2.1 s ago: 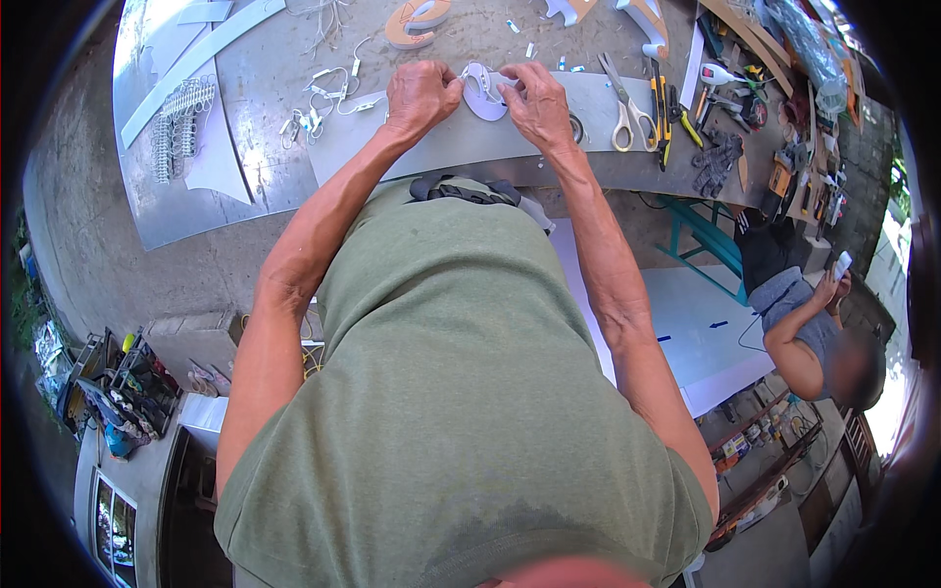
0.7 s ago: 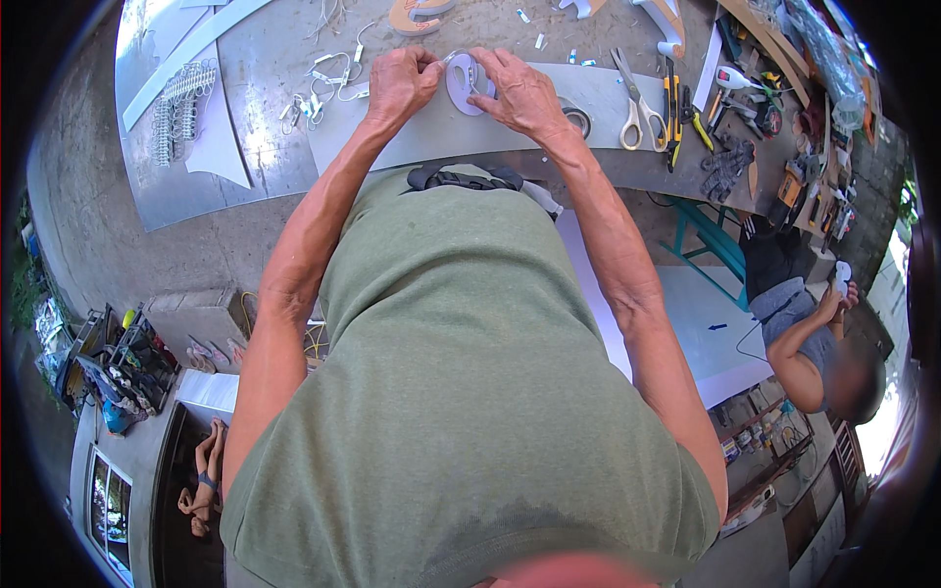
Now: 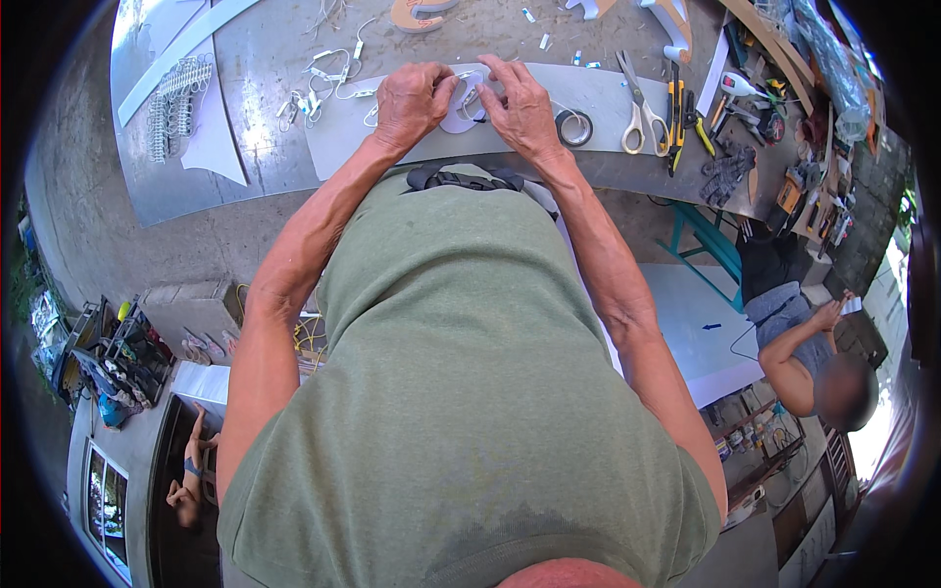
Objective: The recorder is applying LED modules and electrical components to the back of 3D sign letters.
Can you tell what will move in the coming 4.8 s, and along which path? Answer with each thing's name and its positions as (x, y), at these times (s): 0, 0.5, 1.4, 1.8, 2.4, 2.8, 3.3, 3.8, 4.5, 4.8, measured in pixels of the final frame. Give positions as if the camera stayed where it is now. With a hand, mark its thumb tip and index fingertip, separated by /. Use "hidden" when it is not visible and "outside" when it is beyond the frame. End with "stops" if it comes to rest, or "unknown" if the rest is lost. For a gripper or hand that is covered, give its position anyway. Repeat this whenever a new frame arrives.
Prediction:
white wired LED module string: (462, 75) (466, 75) (473, 79) (475, 81) (475, 81) (477, 82) (476, 87) stops
left hand: (455, 80)/(449, 76) (458, 90)/(456, 71) (457, 90)/(462, 75) (457, 90)/(464, 74) (466, 87)/(468, 71) (467, 87)/(466, 74) (463, 89)/(465, 79) (468, 95)/(462, 77) stops
right hand: (477, 91)/(483, 61) (480, 80)/(482, 72) (489, 88)/(491, 81) (488, 90)/(491, 82) unknown

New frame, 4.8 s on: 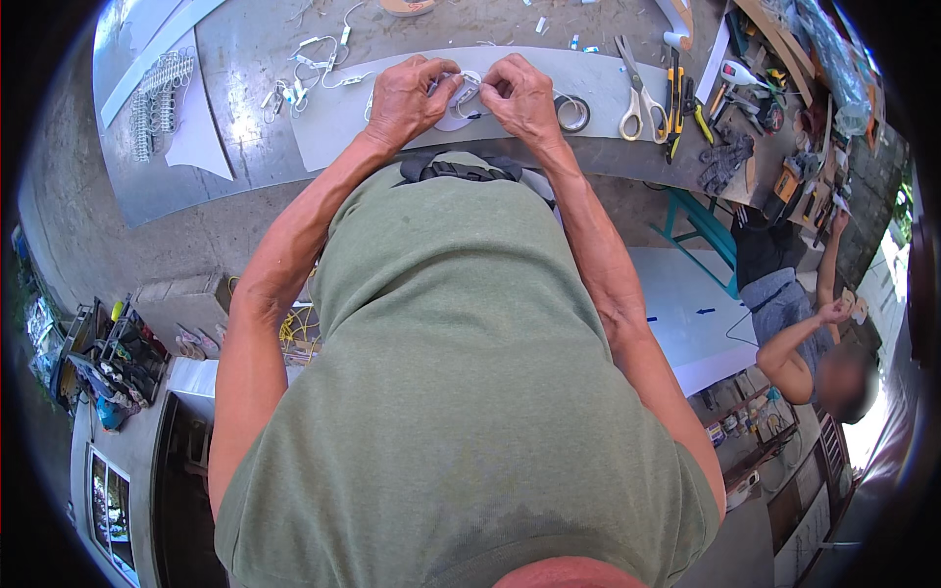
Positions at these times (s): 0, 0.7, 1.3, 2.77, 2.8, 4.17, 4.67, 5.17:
right hand: (485, 88)/(490, 86) (485, 84)/(488, 80) (486, 83)/(489, 79) (489, 84)/(483, 75) (490, 83)/(483, 75) (488, 76)/(482, 67) stops

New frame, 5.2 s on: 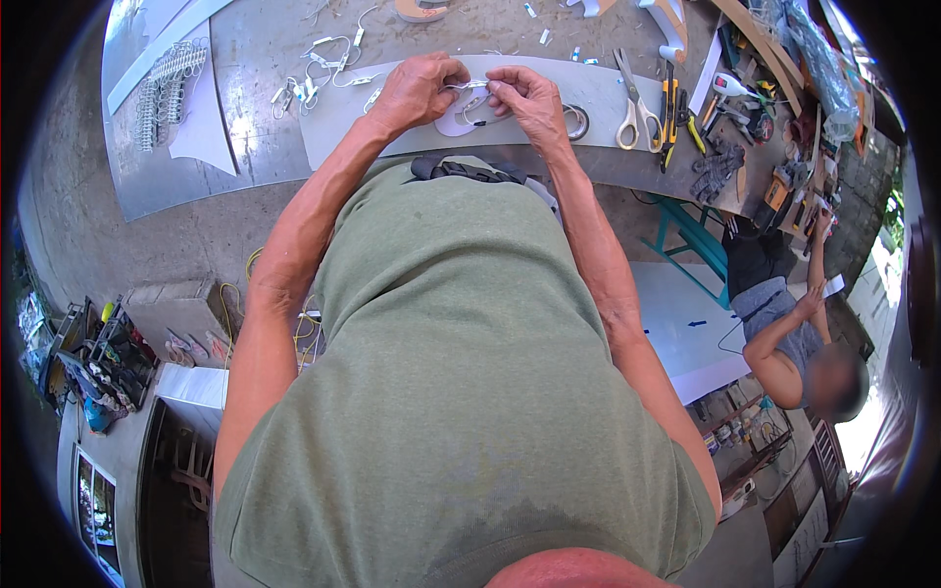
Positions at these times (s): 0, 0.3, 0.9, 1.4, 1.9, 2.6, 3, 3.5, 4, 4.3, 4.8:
left hand: (450, 92)/(462, 76) (450, 92)/(462, 76) (450, 92)/(462, 76) (452, 95)/(464, 73) (459, 110)/(462, 53) (460, 97)/(465, 71) (461, 101)/(463, 81) (464, 105)/(469, 84) (454, 87)/(458, 66) (442, 120)/(460, 99) (483, 114)/(476, 102)
right hand: (493, 83)/(488, 76) (493, 83)/(487, 76) (494, 84)/(487, 77) (484, 89)/(483, 83) (488, 83)/(487, 80) (491, 90)/(497, 90) (488, 96)/(495, 96) (489, 103)/(494, 103) (485, 83)/(488, 86) (484, 78)/(486, 76) (490, 73)/(485, 69)

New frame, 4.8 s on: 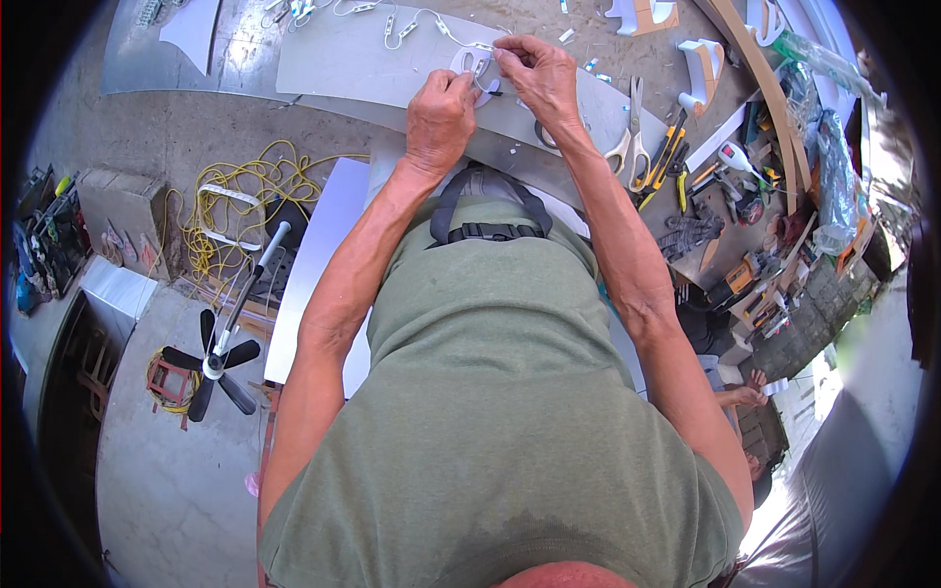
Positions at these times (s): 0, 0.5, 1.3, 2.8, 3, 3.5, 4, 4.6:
left hand: (474, 91)/(472, 76) (469, 67)/(455, 59) (473, 67)/(462, 58) (474, 56)/(465, 53) stops

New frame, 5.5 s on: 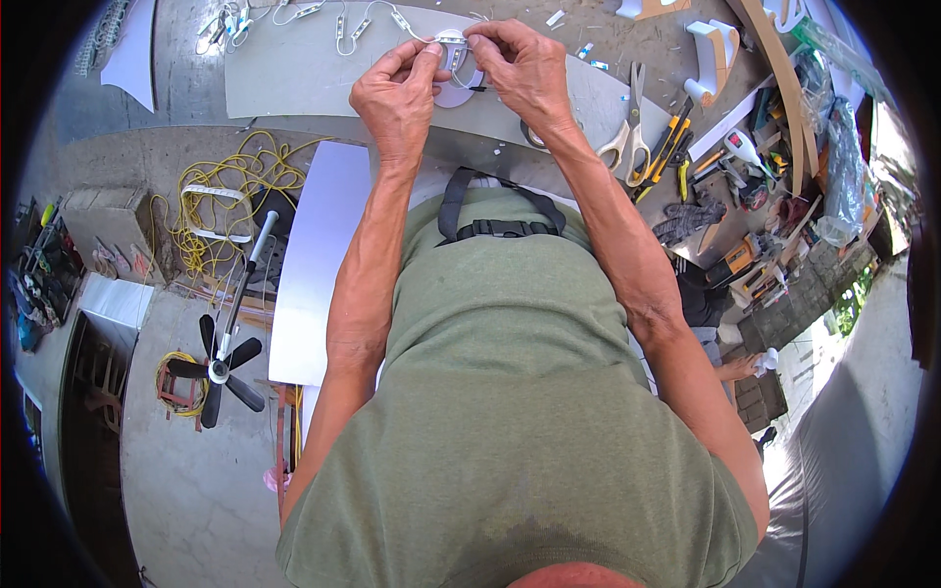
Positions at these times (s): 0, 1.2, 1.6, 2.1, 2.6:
right hand: (473, 37)/(469, 30) (476, 41)/(477, 31) (475, 50)/(478, 44) stops

